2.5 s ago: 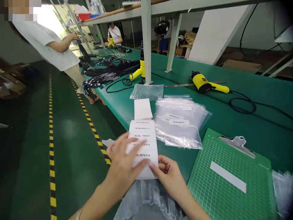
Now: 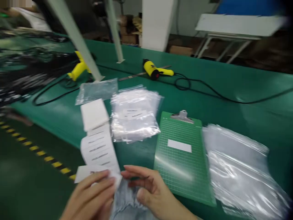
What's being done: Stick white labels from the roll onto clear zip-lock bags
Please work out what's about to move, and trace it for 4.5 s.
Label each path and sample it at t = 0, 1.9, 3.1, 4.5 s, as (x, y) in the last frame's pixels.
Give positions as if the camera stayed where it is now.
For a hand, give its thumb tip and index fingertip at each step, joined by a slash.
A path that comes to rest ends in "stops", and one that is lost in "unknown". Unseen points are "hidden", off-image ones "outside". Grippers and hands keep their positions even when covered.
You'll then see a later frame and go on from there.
folded strip of white labels: (97, 136) (104, 123) stops
white printed label: (92, 174) hidden (198, 112) (182, 141)
clear zip-lock bag: (243, 180) (200, 143) (189, 133) (184, 135)
left hand: (105, 193)/(113, 186) (176, 135)/(177, 127) (166, 135)/(170, 121) (166, 144)/(169, 121)

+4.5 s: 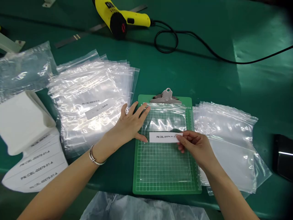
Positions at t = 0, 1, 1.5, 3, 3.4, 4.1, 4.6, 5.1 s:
folded strip of white labels: (32, 141) (32, 141) (32, 141) (32, 141) (32, 141) (32, 141) (32, 141) (31, 168)
white printed label: (166, 137) (166, 139) (165, 138) (165, 136) (161, 138) (109, 108) (106, 108) (96, 102)
clear zip-lock bag: (165, 144) (165, 144) (164, 144) (160, 143) (161, 147) (101, 125) (97, 117) (94, 112)
left hand: (146, 140)/(148, 108) (146, 141)/(149, 108) (146, 141)/(148, 108) (162, 158)/(167, 137) (159, 116)/(154, 112) unknown
right hand: (176, 136)/(177, 139) (174, 137)/(175, 138) (173, 137)/(174, 139) (167, 149)/(172, 133) (172, 155)/(181, 139) (131, 145)/(134, 132) (109, 122)/(109, 105) (70, 216)/(72, 184)

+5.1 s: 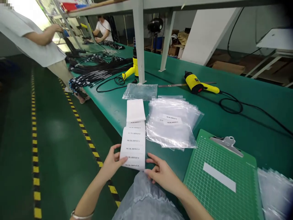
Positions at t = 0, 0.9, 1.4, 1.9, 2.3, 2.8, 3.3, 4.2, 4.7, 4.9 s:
folded strip of white labels: (135, 131) (132, 128) (132, 130) (148, 124) (162, 119) stops
white printed label: (133, 164) (124, 162) (123, 163) (169, 177) (211, 189) outside outside (239, 193) (240, 191) (239, 189)
clear zip-lock bag: hidden hidden (270, 196) (270, 196) (270, 196) outside outside (246, 180) (242, 175) (241, 174)
left hand: (127, 153)/(122, 147) (131, 162)/(136, 157) (125, 156)/(129, 158) unknown
right hand: (146, 170)/(145, 155) (132, 165)/(128, 166) (132, 167)/(129, 167) (161, 176)/(152, 159) (224, 192)/(211, 189) unknown

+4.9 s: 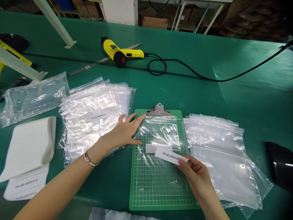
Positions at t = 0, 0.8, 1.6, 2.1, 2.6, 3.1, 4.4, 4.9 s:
white printed label: (171, 156) (172, 156) (178, 151) (161, 150) (162, 149) (161, 148) (160, 149) (159, 147)
clear zip-lock bag: (160, 156) hidden (158, 154) (156, 153) (156, 152) (156, 151) (160, 153) (159, 152)
right hand: (179, 159)/(177, 156) (179, 158)/(178, 156) (180, 152)/(181, 151) (164, 147)/(165, 149) (164, 146)/(165, 147) (163, 146)/(164, 148) (163, 146)/(163, 148) (166, 144)/(164, 149)

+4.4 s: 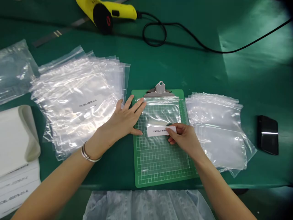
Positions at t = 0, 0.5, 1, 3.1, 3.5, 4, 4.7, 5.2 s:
folded strip of white labels: (17, 156) (17, 156) (17, 156) outside hidden hidden hidden hidden
white printed label: (161, 131) (159, 129) (160, 130) (85, 98) stops
clear zip-lock bag: (163, 136) (159, 134) (159, 135) (87, 110) stops
left hand: (139, 131)/(145, 102) (154, 149)/(159, 131) (153, 148)/(159, 131) outside/(11, 219) unknown
right hand: (165, 128)/(165, 130) (168, 126)/(166, 131) (186, 123)/(181, 115) outside/(76, 206) outside outside outside outside

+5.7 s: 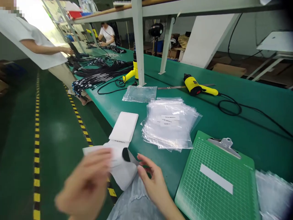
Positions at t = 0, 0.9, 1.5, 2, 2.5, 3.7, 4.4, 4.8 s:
folded strip of white labels: (121, 141) (120, 131) hidden hidden hidden (141, 113) stops
white printed label: (98, 152) hidden hidden outside outside outside (254, 152) (254, 152)
clear zip-lock bag: hidden outside outside outside outside (212, 180) (218, 180) (221, 183)
left hand: (108, 162)/(113, 153) (136, 130)/(131, 116) unknown

